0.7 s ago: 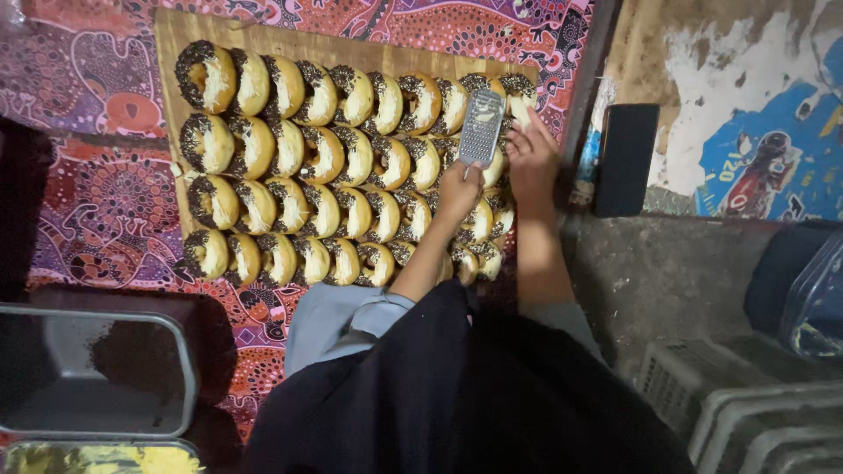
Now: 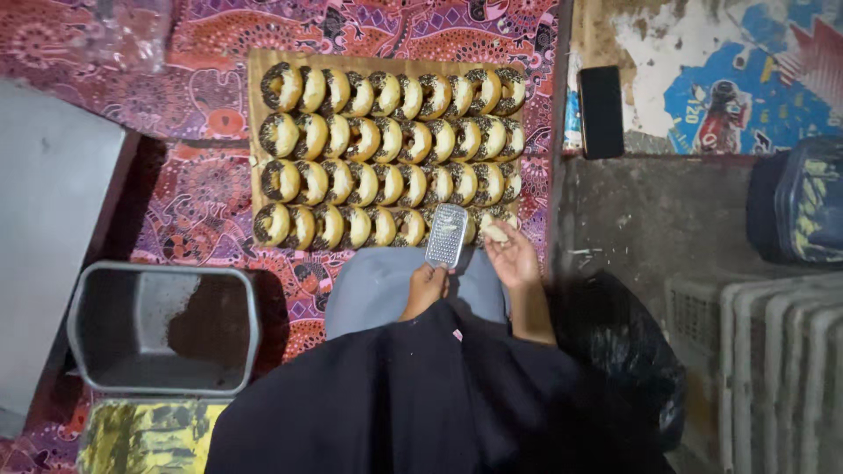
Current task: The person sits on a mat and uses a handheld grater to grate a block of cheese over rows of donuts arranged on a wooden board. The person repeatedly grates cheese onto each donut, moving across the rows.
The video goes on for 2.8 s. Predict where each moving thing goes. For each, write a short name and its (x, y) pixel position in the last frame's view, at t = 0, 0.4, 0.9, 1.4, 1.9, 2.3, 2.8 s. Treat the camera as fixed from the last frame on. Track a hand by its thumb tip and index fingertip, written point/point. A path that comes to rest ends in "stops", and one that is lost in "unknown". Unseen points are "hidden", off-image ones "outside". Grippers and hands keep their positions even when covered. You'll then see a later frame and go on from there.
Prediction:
metal handheld grater: (447, 237) (490, 276) (552, 329) (568, 341) (518, 294) (480, 202) (493, 135)
small block of cheese: (494, 230) (582, 259) (626, 350) (627, 381) (551, 308) (508, 211) (513, 132)
left hand: (445, 263)/(451, 271) (486, 314)/(494, 323) (546, 364)/(553, 369) (566, 380)/(569, 383) (515, 327)/(514, 329) (479, 230)/(484, 240) (492, 164)/(495, 172)
right hand: (512, 229)/(501, 222) (601, 274)/(590, 246) (638, 344)/(628, 333) (602, 377)/(606, 363) (534, 304)/(537, 297) (500, 208)/(501, 199) (507, 128)/(506, 126)

